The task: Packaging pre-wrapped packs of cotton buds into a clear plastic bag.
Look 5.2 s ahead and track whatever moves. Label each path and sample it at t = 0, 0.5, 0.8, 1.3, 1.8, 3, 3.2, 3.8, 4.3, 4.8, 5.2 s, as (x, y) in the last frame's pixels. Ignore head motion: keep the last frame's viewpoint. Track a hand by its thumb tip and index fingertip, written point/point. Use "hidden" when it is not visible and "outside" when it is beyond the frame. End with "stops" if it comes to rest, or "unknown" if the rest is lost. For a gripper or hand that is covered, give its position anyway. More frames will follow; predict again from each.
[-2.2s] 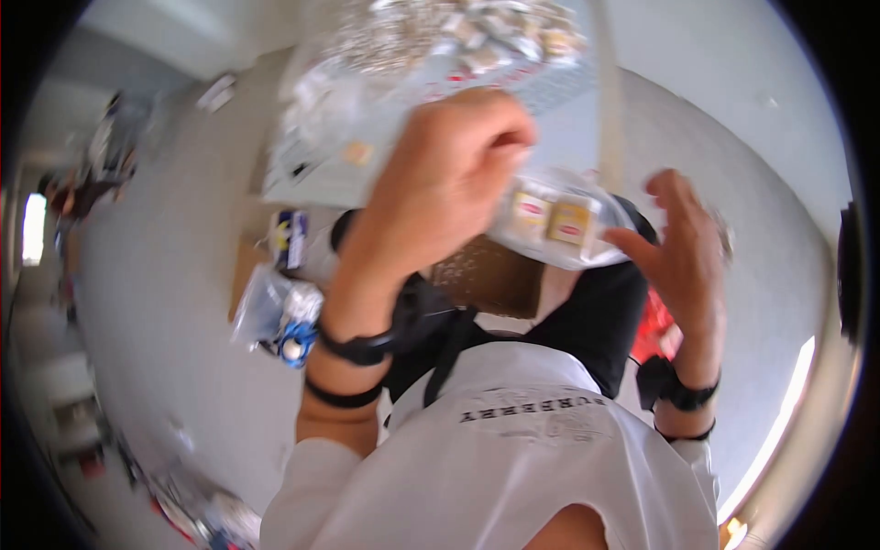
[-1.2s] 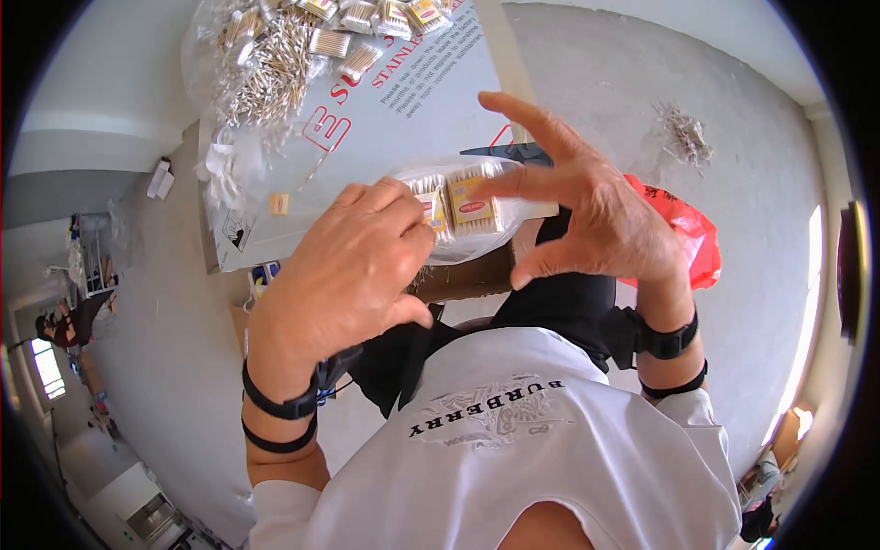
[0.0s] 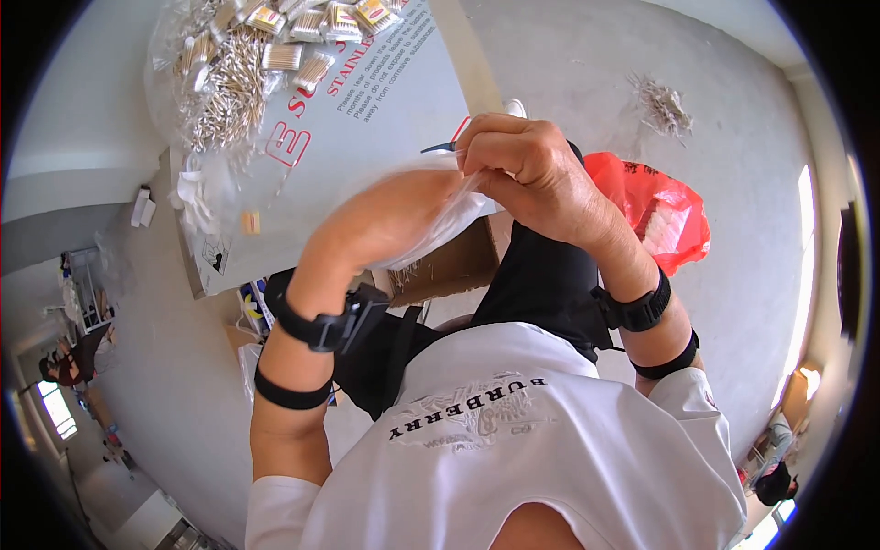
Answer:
clear zip bag of cotton bud packs: (447, 213) (431, 206) (415, 212) (417, 187) (435, 187) (408, 187) stops
cotton bud pack with yellow label: hidden hidden hidden hidden hidden (309, 68) (309, 68) (309, 68) (325, 68) (327, 121) (314, 112)
cotton bud pack with yellow label: hidden hidden hidden hidden hidden (340, 21) (340, 21) (340, 21) (346, 40) (377, 79) (368, 53)
cotton bud pack with yellow label: hidden hidden hidden hidden hidden hidden hidden hidden (307, 36) (329, 59) (329, 59)
cotton bud pack with yellow label: hidden hidden hidden hidden hidden (359, 6) (359, 6) (371, 11) (383, 11) (391, 17) (391, 17)
left hand: (457, 196)/(450, 202) (413, 226)/(409, 225) (382, 286)/(371, 230) (362, 186)/(364, 178) (398, 210)/(379, 156) (349, 211)/(320, 190) (250, 64)/(218, 22) (278, 56)/(285, 41) (326, 81)/(328, 64) (339, 121)/(333, 110) (317, 109)/(320, 98)
right hand: (478, 181)/(485, 171) (469, 188)/(475, 183) (498, 211)/(469, 180) (442, 157)/(440, 141) (444, 226)/(415, 150) (460, 155)/(449, 138) (449, 60)/(446, 63) (385, 37)/outside (378, 91)/(361, 61) (401, 114)/(398, 72) (395, 78)/(392, 82)

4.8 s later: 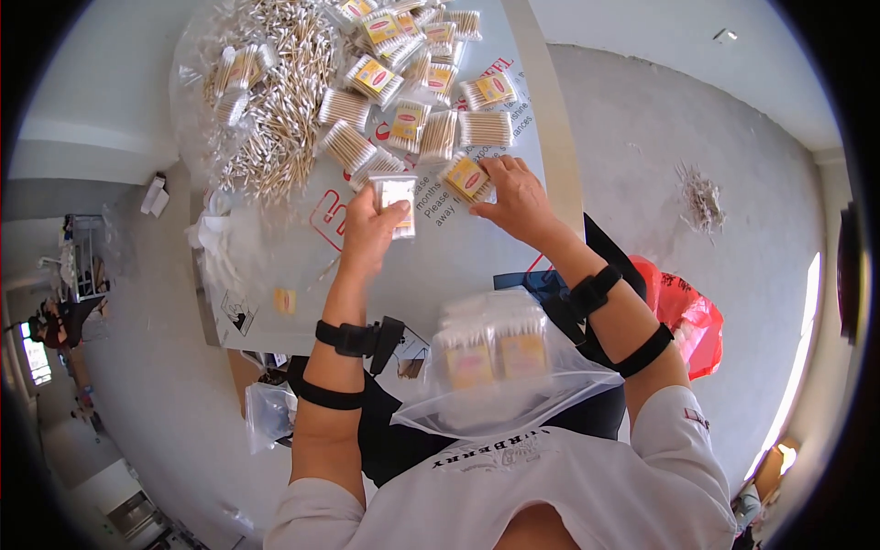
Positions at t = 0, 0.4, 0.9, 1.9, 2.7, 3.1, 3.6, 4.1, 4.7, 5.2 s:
clear zip bag of cotton bud packs: (498, 357) (498, 357) (498, 357) (498, 357) (498, 357) (498, 357) (498, 357) (480, 372) (478, 349) (496, 380)
cotton bud pack with yellow label: (395, 206) (392, 214) (453, 317) (487, 441) (512, 452) (466, 400) (480, 402) (480, 384) (461, 376) (454, 352)
cotton bud pack with yellow label: (467, 179) (485, 177) (573, 286) (576, 323) (550, 384) (548, 420) (523, 409) hidden hidden hidden
left hand: (407, 205)/(401, 187) (393, 204)/(395, 183) (425, 259)/(394, 194) (508, 357)/(498, 298) (495, 419)/(485, 414) (501, 333)/(495, 311) (473, 322)/(465, 321) (474, 329)/(474, 332) (419, 325)/(414, 329) (433, 336)/(427, 344)
right hand: (474, 209)/(481, 157) (493, 191)/(484, 187) (538, 259)/(519, 226) (571, 270)/(582, 242) (570, 315)/(580, 306) (555, 335)/(560, 321) (532, 331)/(531, 311) (507, 370)/(510, 346) (468, 374)/(455, 330) (460, 371)/(482, 332)

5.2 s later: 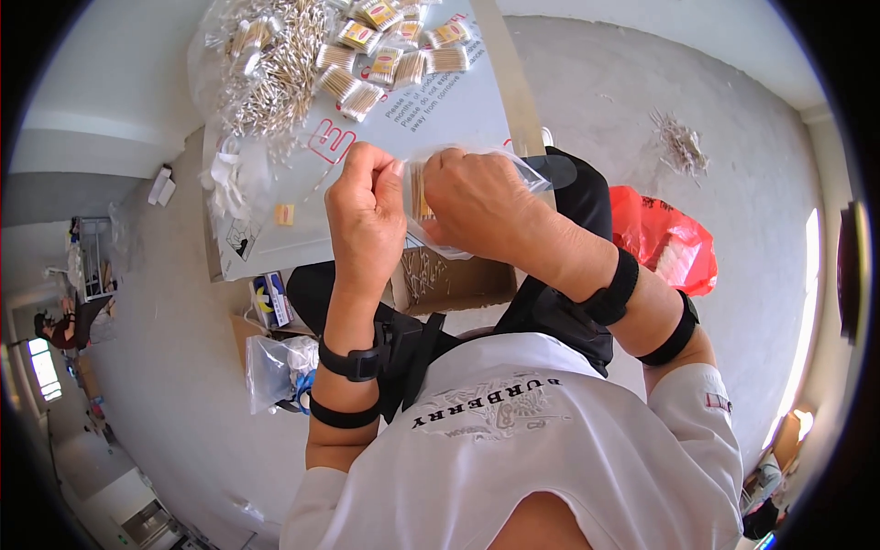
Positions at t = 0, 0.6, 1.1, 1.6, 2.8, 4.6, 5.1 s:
clear zip bag of cotton bud packs: (457, 203) (444, 197) (453, 193) (459, 197) (459, 197) (459, 197) (452, 221)
cotton bud pack with yellow label: (362, 100) (362, 100) (362, 100) (372, 104) (409, 129) (433, 193) (440, 213)
cotton bud pack with yellow label: (340, 84) (340, 84) (340, 84) (343, 88) (438, 70) (471, 176) hidden
left hand: (396, 161)/(391, 170) (384, 162)/(379, 158) (401, 143)/(401, 142) (374, 120)/(364, 84) (412, 145)/(381, 88) (408, 176)/(422, 148) (431, 192)/(434, 172)
right hand: (431, 223)/(446, 183) (492, 198)/(478, 172) (453, 209)/(456, 195) (544, 102)/(539, 108) (455, 76)/(452, 74) (506, 196)/(493, 179) (468, 210)/(457, 182)

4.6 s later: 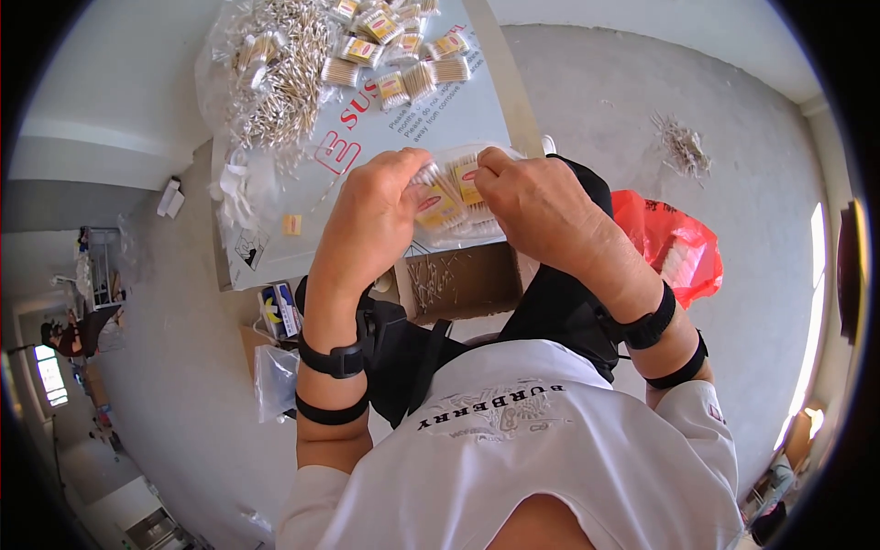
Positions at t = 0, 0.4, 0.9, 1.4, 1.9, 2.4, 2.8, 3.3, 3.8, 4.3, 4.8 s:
clear zip bag of cotton bud packs: (458, 203) (453, 226) (441, 204) (443, 203) (469, 214) (463, 203) (440, 202) (456, 196) (442, 202) (451, 204) (451, 204)
cotton bud pack with yellow label: (435, 199) (442, 220) (427, 207) (418, 206) (420, 209) (421, 211) (422, 213) (423, 227) (423, 205) (431, 240) (431, 240)
cotton bud pack with yellow label: (472, 183) hidden hidden hidden hidden (465, 191) hidden hidden hidden (481, 228) (481, 228)
left hand: (410, 183)/(423, 156) (433, 199)/(435, 179) (396, 193)/(391, 194) (373, 191)/(368, 188) (477, 211)/(478, 198) (437, 226)/(431, 215) (383, 201)/(366, 167) (388, 199)/(387, 168) (374, 179)/(370, 166) (381, 122)/(387, 82) (388, 119)/(375, 79)
right hand: (506, 201)/(493, 185) (469, 216)/(457, 188) (449, 231)/(426, 182) (440, 230)/(437, 201) (496, 176)/(510, 176) (512, 164)/(521, 151) (453, 214)/(440, 202) (430, 226)/(426, 217) (458, 212)/(458, 204) (461, 94)/(439, 75) (417, 80)/(414, 67)

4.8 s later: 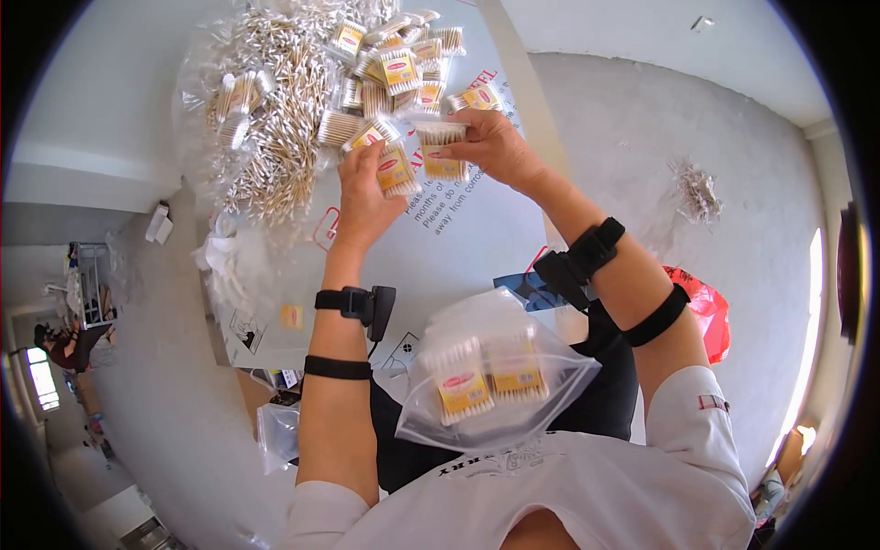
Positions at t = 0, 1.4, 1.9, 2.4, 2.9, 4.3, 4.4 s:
clear zip bag of cotton bud packs: (491, 371) (491, 371) (507, 352) (501, 364) (489, 366) (467, 351) (469, 348)
cotton bud pack with yellow label: (389, 165) (461, 356) (462, 364) (462, 372) (463, 379) (441, 361) (436, 341)
cotton bud pack with yellow label: (443, 151) (498, 334) (514, 323) (497, 320) hidden hidden hidden
left hand: (398, 194)/(383, 142) (460, 389)/(449, 351) (516, 370)/(497, 321) (490, 374)/(483, 312) (480, 386)/(465, 320) (397, 335)/(390, 325) (406, 322)/(398, 316)
right hand: (438, 153)/(433, 132) (500, 324)/(515, 293) (551, 356)/(549, 352) (541, 403)/(541, 401) (485, 387)/(484, 374) (453, 383)/(462, 365) (450, 375)/(461, 359)

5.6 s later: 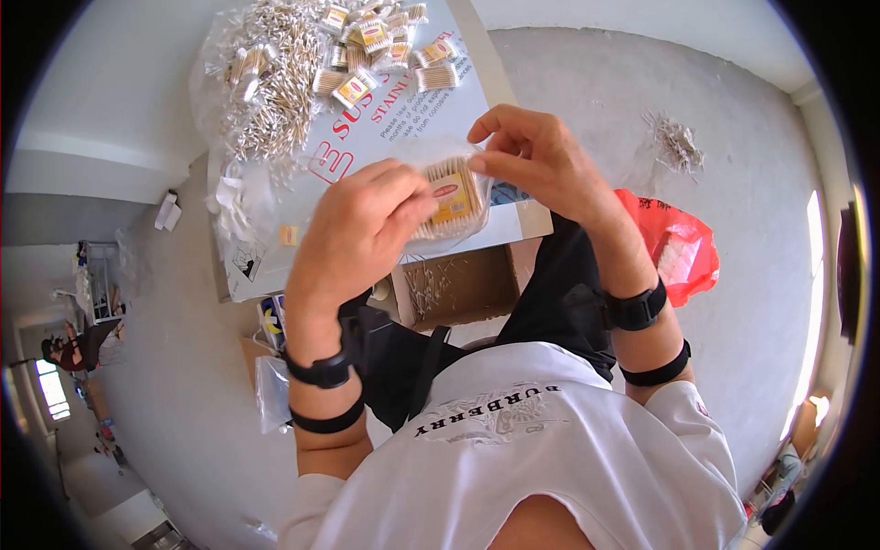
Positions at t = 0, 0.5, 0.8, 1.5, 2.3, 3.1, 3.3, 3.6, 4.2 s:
clear zip bag of cotton bud packs: (443, 197) (433, 201) (434, 210) (449, 199) (453, 207) (442, 190) (440, 199) (472, 194) (469, 192)
left hand: (432, 215)/(423, 204) (419, 249)/(416, 228) (420, 227)/(426, 217) (427, 197)/(427, 183) (447, 227)/(435, 197) (386, 172)/(377, 182) (396, 205)/(392, 214) (413, 218)/(411, 218) (414, 215)/(409, 223)
right hand: (481, 171)/(490, 157) (457, 239)/(439, 218) (459, 214)/(456, 212) (454, 180)/(456, 174) (463, 205)/(461, 192) (517, 99)/(520, 94) (468, 170)/(464, 150) (419, 254)/(409, 198) (504, 157)/(507, 118)

